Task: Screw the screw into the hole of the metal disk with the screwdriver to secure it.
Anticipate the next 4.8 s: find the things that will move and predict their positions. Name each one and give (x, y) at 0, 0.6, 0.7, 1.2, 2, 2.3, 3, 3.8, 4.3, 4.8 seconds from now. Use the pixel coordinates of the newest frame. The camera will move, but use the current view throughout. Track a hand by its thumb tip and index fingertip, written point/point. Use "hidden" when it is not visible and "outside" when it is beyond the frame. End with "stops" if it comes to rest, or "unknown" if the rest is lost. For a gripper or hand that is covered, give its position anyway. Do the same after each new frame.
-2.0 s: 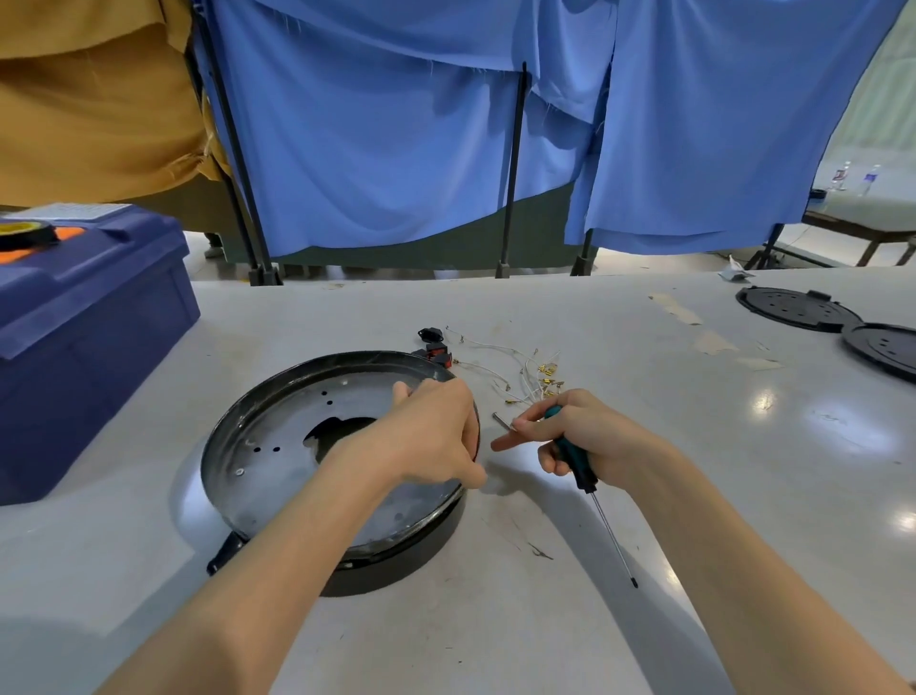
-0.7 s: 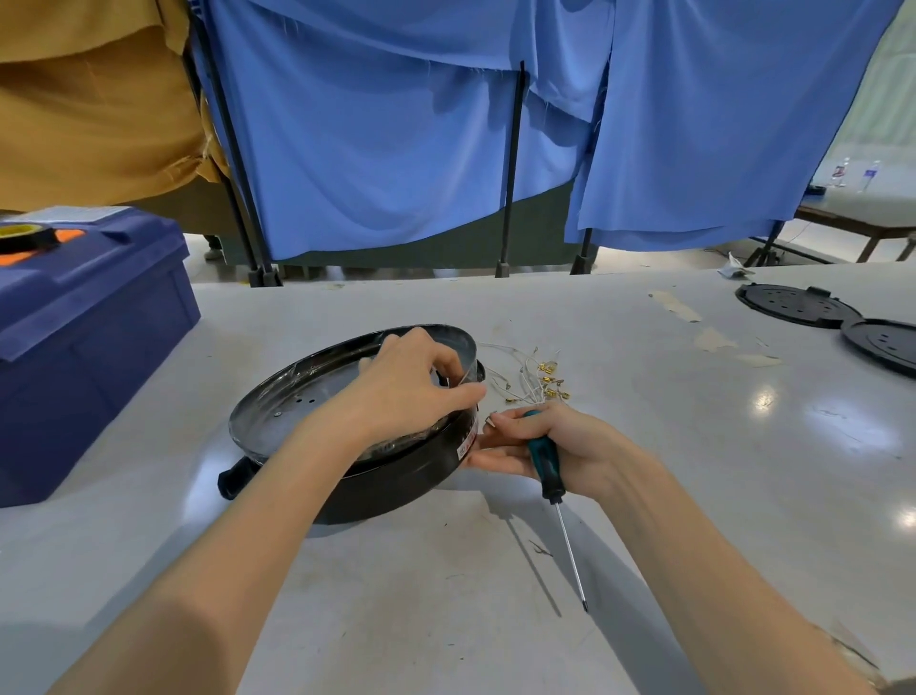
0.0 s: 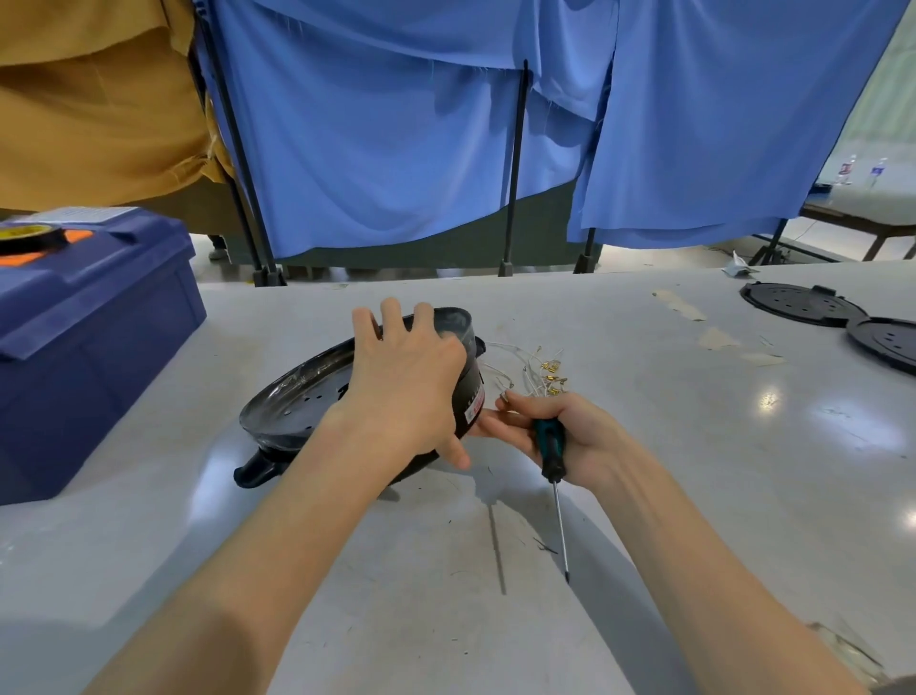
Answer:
teal-handled screwdriver: (554, 471) (540, 461) (527, 458) (490, 427) (469, 415) (472, 415) (456, 411) (471, 420) (520, 447) (550, 491)
perforated metal disk: (343, 377) (451, 307) (442, 292) (431, 268) (425, 267) (426, 267) (435, 274) (451, 286) (468, 330) (385, 382)
round black cooker housing: (415, 459) (381, 407) (366, 381) (368, 349) (362, 350) (362, 350) (370, 356) (384, 363) (395, 411) (466, 448)
left hand: (475, 453)/(440, 357) (449, 403)/(422, 324) (436, 381)/(410, 308) (446, 353)/(409, 300) (434, 347)/(405, 306) (438, 347)/(409, 304) (443, 355)/(413, 309) (450, 362)/(415, 299) (461, 411)/(433, 350) (447, 478)/(447, 397)
right hand: (499, 413)/(495, 413) (500, 394)/(492, 388) (490, 386)/(482, 383) (465, 357)/(450, 350) (457, 348)/(451, 342) (459, 348)/(451, 343) (456, 346)/(454, 342) (468, 362)/(469, 350) (488, 386)/(477, 391) (517, 368)/(480, 426)

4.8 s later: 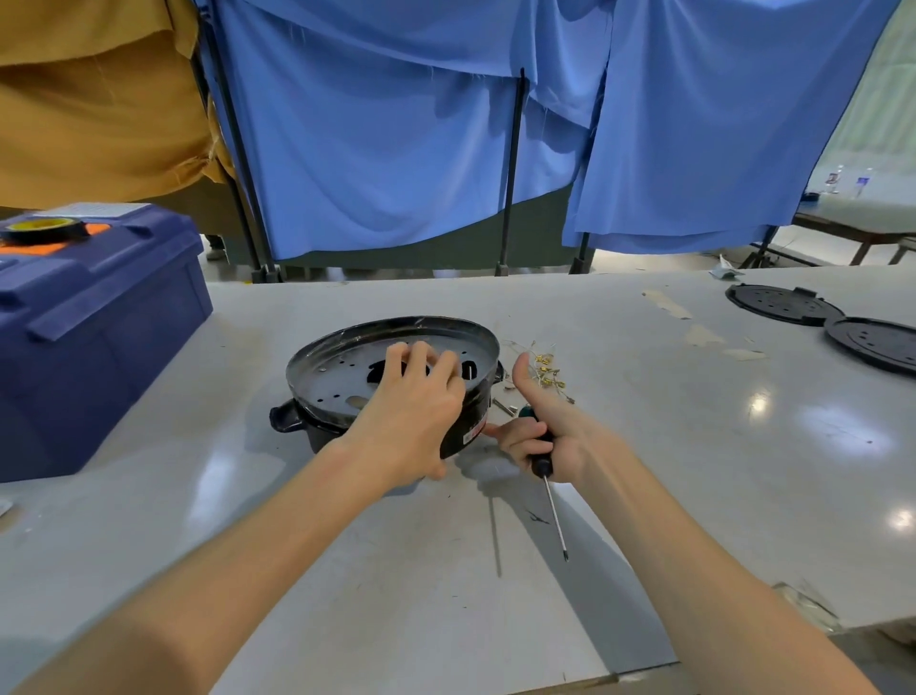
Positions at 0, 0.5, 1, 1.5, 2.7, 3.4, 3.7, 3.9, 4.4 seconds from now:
teal-handled screwdriver: (542, 467) (540, 475) (564, 474) (571, 459) (571, 438) (567, 435) (567, 436) (566, 436) (580, 429)
perforated metal disk: (389, 367) (392, 375) (394, 384) (395, 389) (390, 409) (388, 414) stops
round black cooker housing: (465, 427) (405, 477) (413, 488) (422, 491) (392, 499) stops
left hand: (447, 456)/(447, 381) (490, 440)/(460, 402) (484, 438)/(454, 427) (486, 438)/(452, 435) (473, 419)/(453, 410) (468, 426)/(481, 405) (465, 430)/(481, 410) (464, 434)/(479, 415) (474, 433)/(482, 395)
right hand: (512, 353)/(478, 410) (478, 392)/(500, 420) (480, 411)/(485, 451) (487, 391)/(502, 420) (501, 391)/(502, 406) (506, 393)/(505, 410) (506, 393)/(507, 410) (504, 392)/(506, 408) (505, 378)/(514, 405)

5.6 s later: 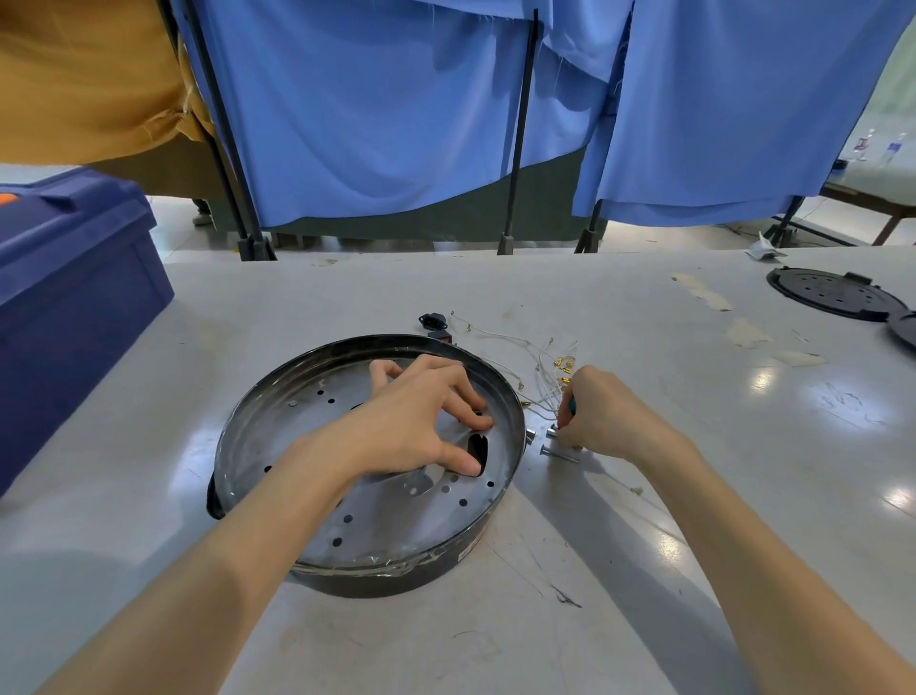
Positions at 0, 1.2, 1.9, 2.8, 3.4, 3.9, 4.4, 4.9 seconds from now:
teal-handled screwdriver: (572, 407) (584, 443) (597, 457) (591, 459) (591, 460) (591, 459) (599, 457) (583, 357)
silver screw: hidden (473, 392) (484, 466) (486, 468) (487, 471) stops
left hand: (485, 472)/(494, 422) (475, 381)/(471, 384) (485, 444)/(476, 449) (489, 446)/(483, 450) (488, 446)/(483, 452) (501, 471)/(500, 479) (498, 487)/(506, 470) (503, 493)/(497, 470)
right hand: (572, 436)/(571, 430) (483, 404)/(483, 400) (518, 401)/(504, 364) (516, 402)/(503, 384) (518, 402)/(505, 384) (518, 403)/(505, 384) (503, 395)/(503, 380) (628, 205)/(623, 268)

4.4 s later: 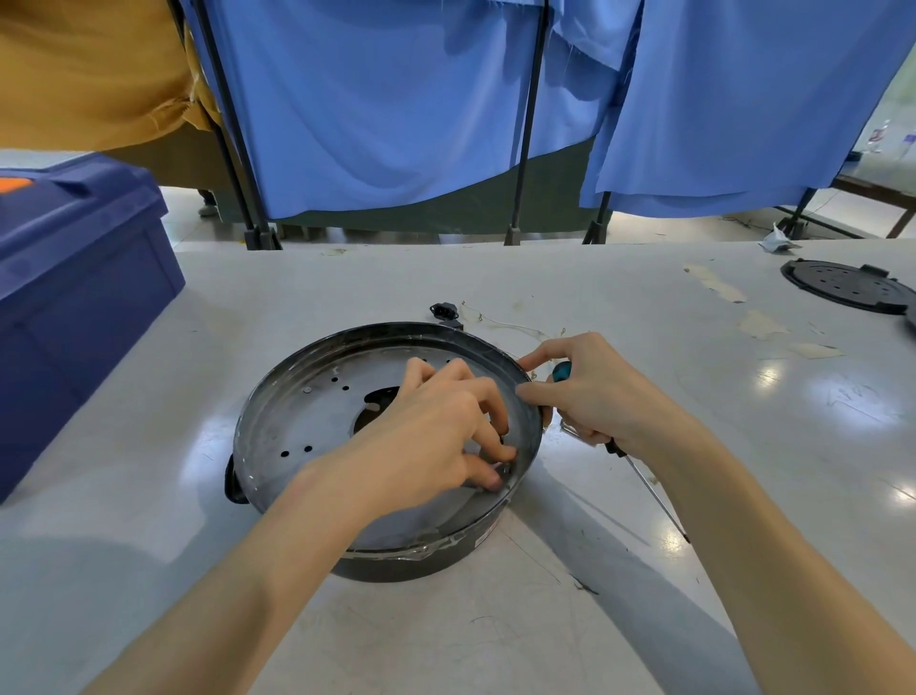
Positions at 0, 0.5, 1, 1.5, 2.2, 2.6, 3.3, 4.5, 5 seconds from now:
teal-handled screwdriver: (615, 447) (606, 344) (571, 366) (562, 372) (545, 376) (530, 381) (515, 379) stops
left hand: (515, 475)/(522, 459) (519, 482)/(513, 459) (516, 482)/(508, 465) (516, 481)/(507, 467) (535, 449)/(536, 400) (539, 397)/(537, 405) (554, 392)/(559, 382) (548, 377)/(563, 376) (532, 402)/(548, 387)
right hand: (518, 384)/(518, 370) (655, 188)/(651, 252) (600, 237)/(599, 290) (583, 246)/(576, 297) (569, 210)/(547, 301) (541, 247)/(512, 308) (512, 320)/(494, 283) (505, 314)/(507, 301) (489, 301)/(508, 315)

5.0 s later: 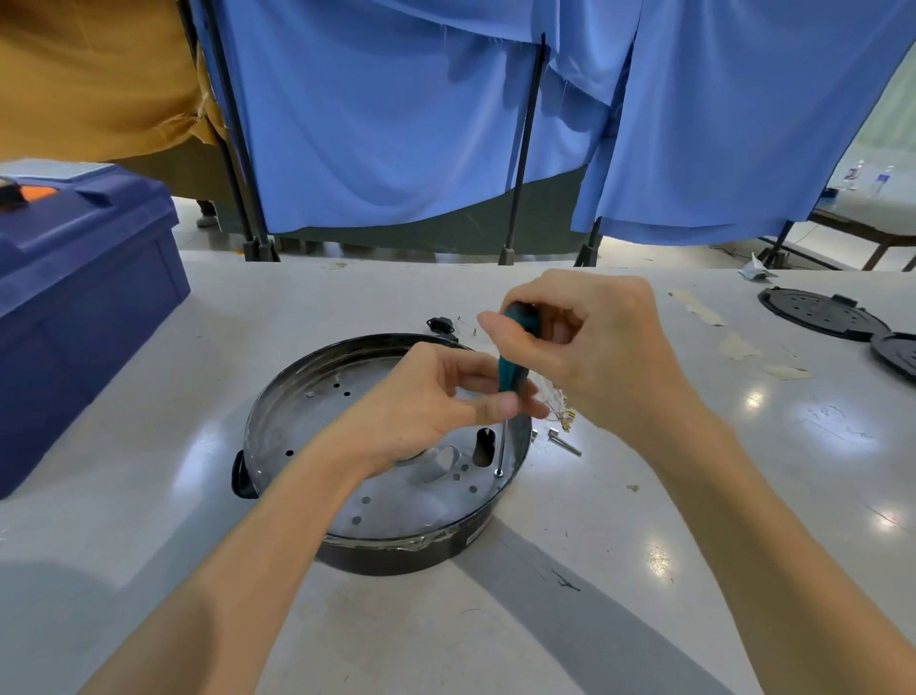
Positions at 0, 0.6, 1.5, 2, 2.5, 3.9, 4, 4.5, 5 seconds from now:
left hand: (522, 406)/(537, 393) (542, 401)/(547, 393) (532, 403)/(540, 398) (527, 400)/(532, 382) (531, 391)/(542, 389) (534, 387)/(545, 382) (538, 389)/(553, 389) (529, 395)/(546, 390) (531, 396)/(547, 386)
right hand: (486, 313)/(503, 326) (471, 320)/(520, 338) (485, 314)/(519, 327) (488, 312)/(537, 346) (483, 312)/(540, 344) (487, 301)/(534, 326) (490, 295)/(541, 337) (473, 308)/(516, 346) (479, 312)/(529, 341)

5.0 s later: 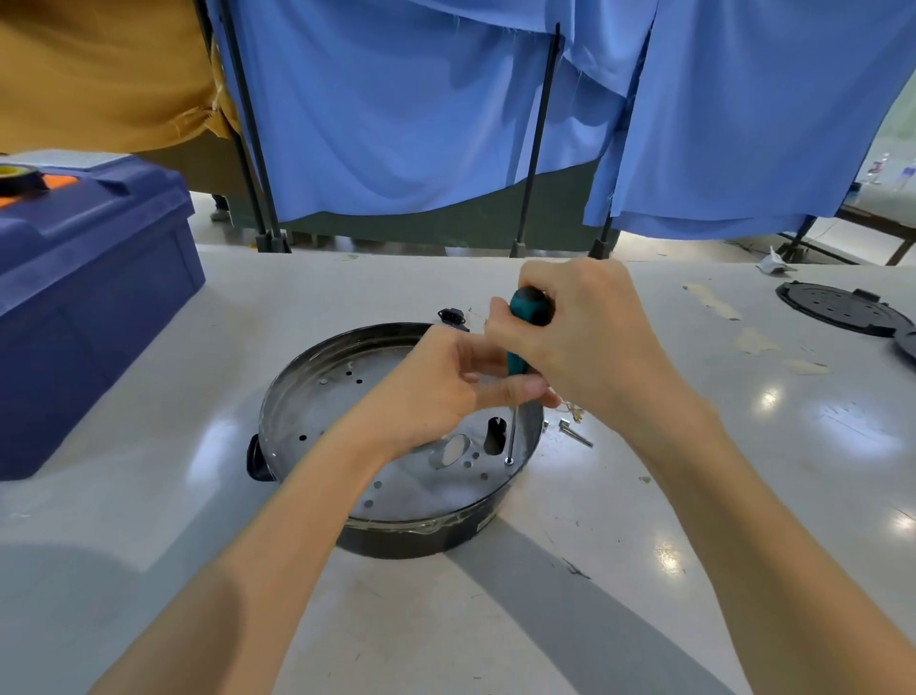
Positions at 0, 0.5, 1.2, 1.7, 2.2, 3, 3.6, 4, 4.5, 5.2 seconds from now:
teal-handled screwdriver: (517, 373) (520, 379) (516, 375) (536, 384) (537, 382) (529, 384) (530, 384) (556, 390) (556, 393) (589, 340)
left hand: (543, 381)/(560, 372) (540, 395)/(554, 374) (552, 392)/(556, 381) (540, 440)/(560, 408) (526, 471)/(528, 435) unknown
right hand: (492, 297)/(543, 326) (486, 303)/(541, 313) (492, 277)/(545, 309) (500, 313)/(543, 332) (510, 338)/(547, 341) (505, 322)/(521, 337) (504, 326)/(503, 324) (526, 286)/(588, 342) (525, 311)/(591, 354) (615, 275)/(625, 317)

